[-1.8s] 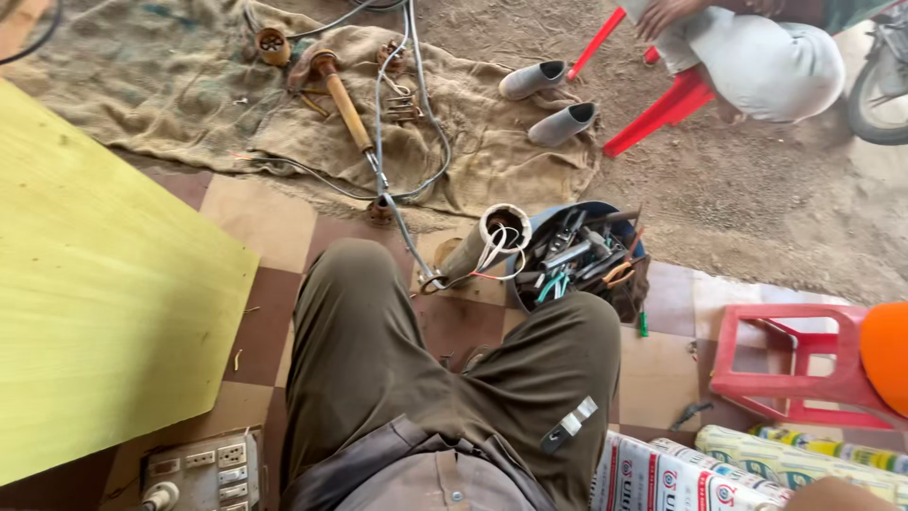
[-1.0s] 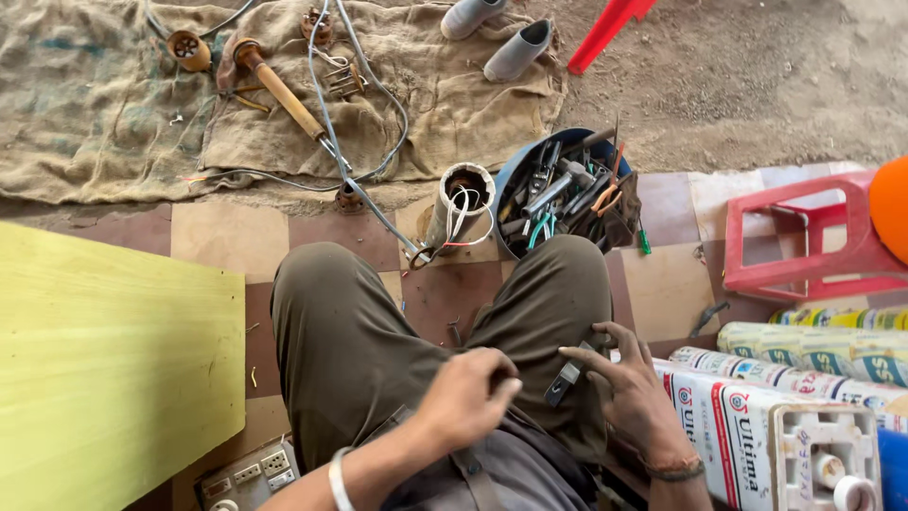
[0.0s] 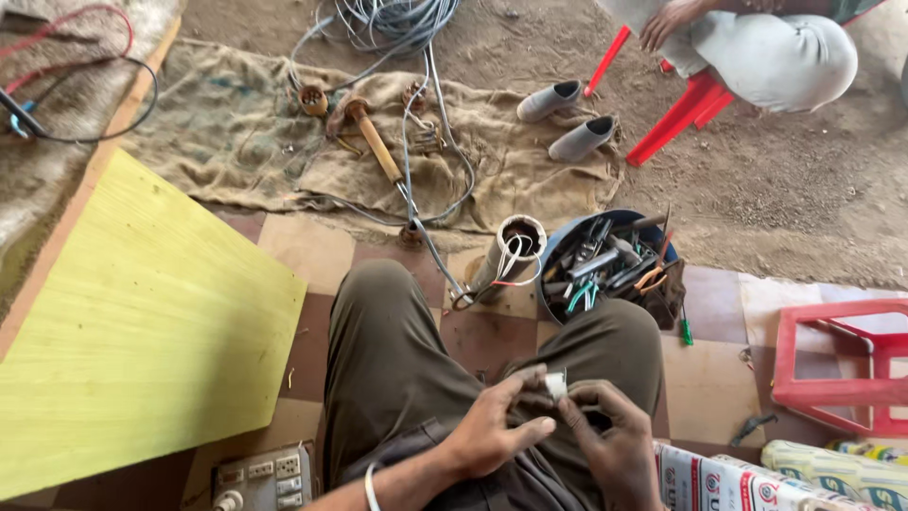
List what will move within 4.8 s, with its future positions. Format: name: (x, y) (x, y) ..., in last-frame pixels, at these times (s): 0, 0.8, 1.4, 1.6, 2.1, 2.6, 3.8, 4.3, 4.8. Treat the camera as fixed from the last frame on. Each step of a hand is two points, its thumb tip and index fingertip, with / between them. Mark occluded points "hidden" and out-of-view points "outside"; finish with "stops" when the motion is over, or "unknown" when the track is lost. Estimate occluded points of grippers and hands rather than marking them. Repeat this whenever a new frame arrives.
black tape strip with white backing: (556, 387) (522, 368) (516, 336) (508, 333) (493, 324) (495, 338) (513, 339) (547, 253) (544, 230)
white and red motor lead wires: (511, 265) (511, 265) (511, 265) (511, 265) (511, 265) (511, 265) (511, 265) (505, 247) (507, 245)
left hand: (548, 425)/(548, 380) (507, 344)/(512, 355) (517, 346)/(517, 327) (503, 339)/(505, 320) (484, 321)/(486, 310) (488, 325)/(491, 316) (509, 325)/(510, 329) (492, 277)/(501, 265) (497, 256)/(514, 241)
right hand: (564, 407)/(568, 403) (543, 389)/(548, 396) (522, 363)/(522, 367) (515, 364)/(517, 365) (521, 335)/(508, 339) (505, 342)/(502, 327) (523, 345)/(510, 318) (535, 256)/(531, 253) (535, 230)/(532, 227)

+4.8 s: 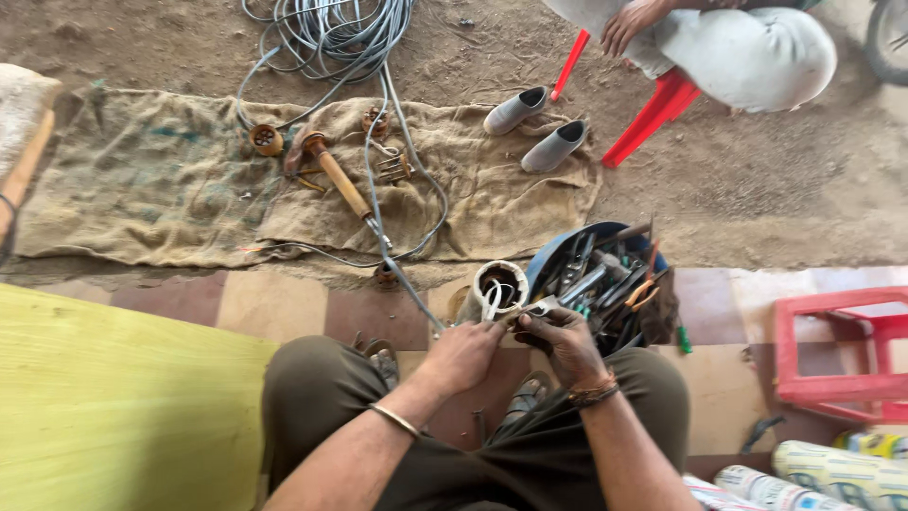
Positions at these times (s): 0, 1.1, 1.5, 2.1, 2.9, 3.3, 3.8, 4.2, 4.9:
black tape strip with white backing: (536, 311) (510, 350) (502, 342) (502, 343) (529, 301) (508, 284) (495, 325) (499, 329) (494, 283)
white and red motor lead wires: (495, 308) (492, 302) (494, 312) (493, 313) (495, 300) (489, 294) (496, 305) (497, 302) (488, 285)
left hand: (484, 344)/(502, 323) (486, 313)/(493, 310) (482, 320)/(494, 312) (486, 324)/(492, 319) (487, 317)/(492, 315) (487, 318)/(500, 301) (489, 320)/(493, 319) (492, 312)/(498, 312) (487, 307)/(491, 292)
right hand: (526, 314)/(521, 309) (519, 351)/(507, 336) (510, 338)/(497, 326) (507, 338)/(495, 326) (520, 304)/(515, 290) (502, 300)/(507, 298) (520, 325)/(493, 289) (513, 323)/(497, 317) (497, 292)/(497, 293)

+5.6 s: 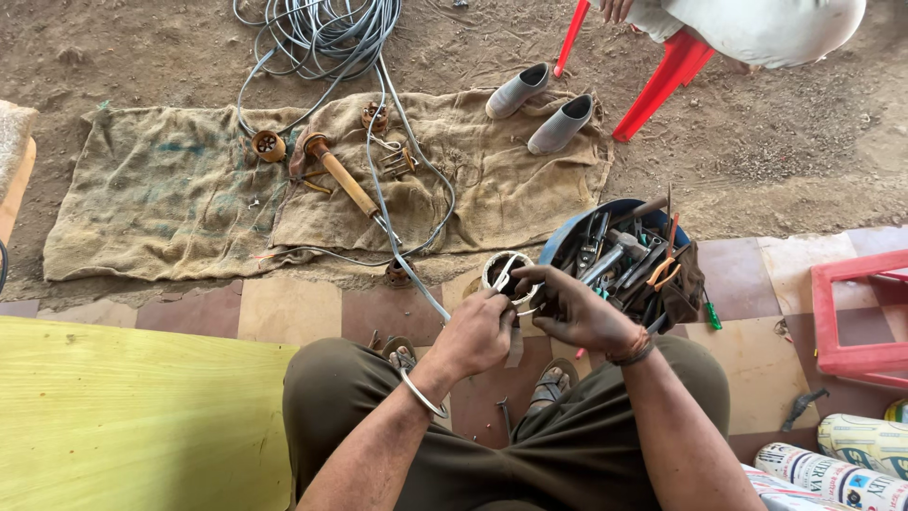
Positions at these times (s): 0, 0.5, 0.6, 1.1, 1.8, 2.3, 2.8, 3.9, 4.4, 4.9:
black tape strip with white backing: (511, 305) (509, 327) (502, 342) (506, 279) (514, 329) (506, 341) (508, 269) (517, 330) (506, 340) (506, 289)
left hand: (509, 316)/(507, 318) (503, 309)/(503, 314) (502, 308)/(501, 313) (504, 311)/(504, 292) (510, 319)/(511, 319) (503, 303)/(501, 311) (509, 315)/(507, 307) (503, 315)/(507, 319) (500, 305)/(503, 307) (502, 309)/(502, 296)
right hand: (533, 325)/(512, 274) (530, 317)/(510, 316) (531, 331)/(510, 329) (508, 285)/(510, 281) (536, 311)/(514, 288) (524, 324)/(511, 325) (512, 274)/(516, 264) (526, 304)/(497, 287) (513, 326)/(508, 325) (507, 290)/(508, 288)

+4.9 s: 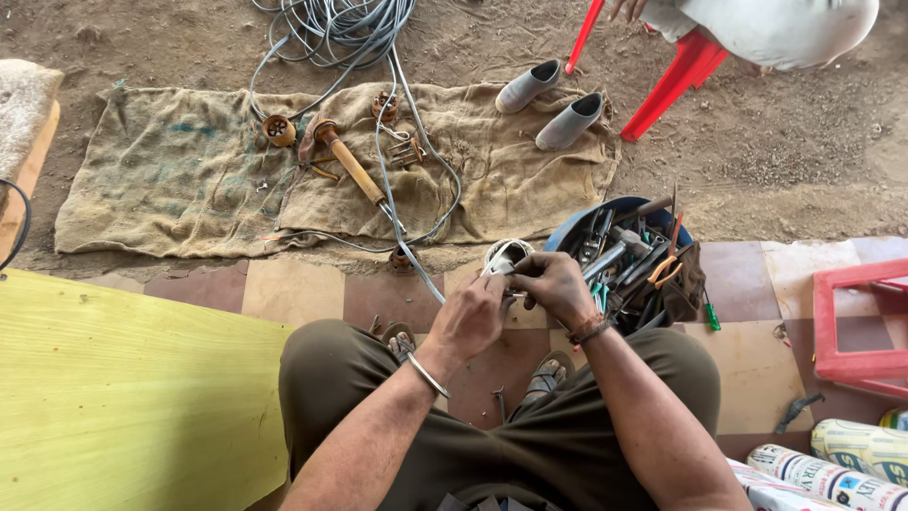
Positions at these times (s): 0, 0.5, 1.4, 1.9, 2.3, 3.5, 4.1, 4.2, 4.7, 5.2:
black tape strip with white backing: (506, 277) (523, 297) (514, 286) (506, 270) (510, 298) (499, 267) (506, 326) (507, 303) (520, 311) (498, 270)
left hand: (502, 296)/(502, 284) (511, 309)/(509, 304) (504, 295)/(506, 295) (502, 301)/(510, 288) (497, 312)/(500, 310) (500, 300)/(491, 289) (497, 301)/(496, 300) (496, 299)/(497, 300) (497, 292)/(498, 290) (493, 293)/(503, 278)
right hand: (507, 279)/(509, 277) (530, 293)/(521, 264) (527, 281)/(524, 272) (510, 279)/(509, 275) (521, 318)/(500, 271) (499, 277)/(499, 269) (517, 303)/(497, 269) (511, 304)/(491, 275) (526, 294)/(511, 293) (503, 278)/(506, 279)

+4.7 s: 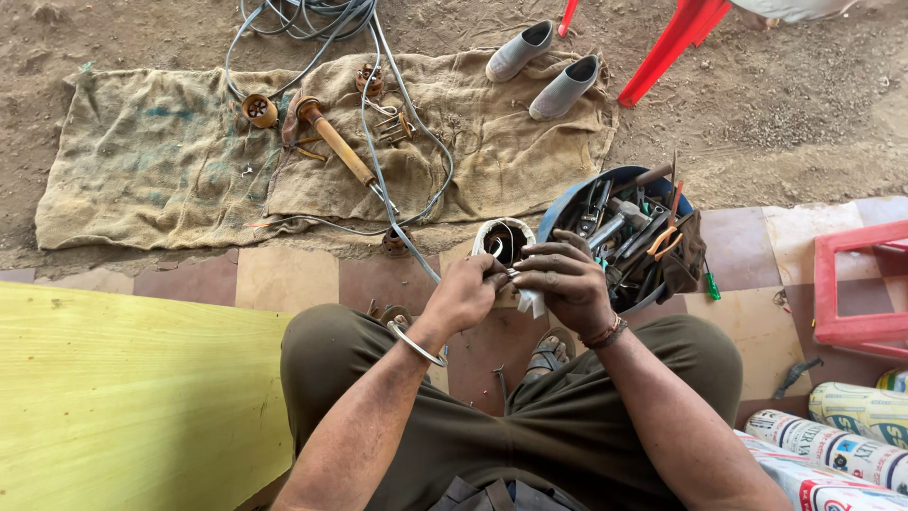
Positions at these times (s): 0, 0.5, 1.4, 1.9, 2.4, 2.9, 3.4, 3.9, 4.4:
black tape strip with white backing: (529, 298) (503, 254) (514, 290) (516, 243) (511, 261) (512, 289) (527, 273) (506, 245) (513, 287)
right hand: (535, 279)/(519, 279) (509, 261)/(511, 262) (528, 279)/(513, 282) (516, 250)/(516, 239) (522, 256)/(515, 237) (529, 273)/(507, 261) (528, 262)/(522, 255) (510, 249)/(514, 246) (527, 271)/(505, 256)

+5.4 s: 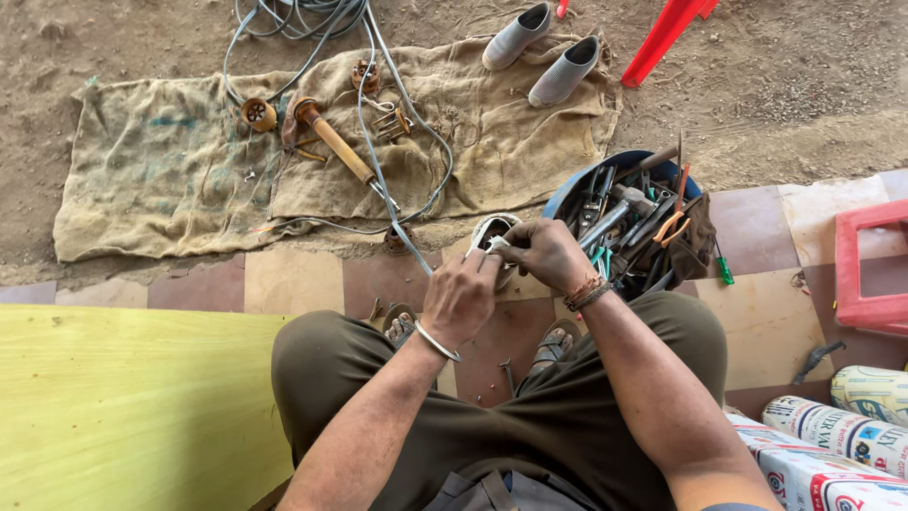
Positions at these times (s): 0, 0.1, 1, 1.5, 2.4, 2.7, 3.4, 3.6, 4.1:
black tape strip with white backing: (498, 247) (494, 252) (533, 264) (497, 253) (542, 255) (507, 244) (511, 284) (514, 290) (499, 240)
left hand: (488, 268)/(495, 254) (483, 274)/(489, 263) (495, 271)/(496, 268) (492, 274)/(496, 267) (494, 270)/(492, 267) (499, 274)/(499, 261) (499, 268)/(503, 271) (498, 271)/(501, 276) (491, 268)/(496, 248)
right hand: (497, 253)/(502, 243) (501, 258)/(497, 236) (528, 263)/(516, 253) (503, 256)/(501, 252) (518, 257)/(511, 253) (499, 251)/(506, 254) (522, 271)/(504, 252) (528, 280)/(513, 274) (498, 246)/(497, 241)

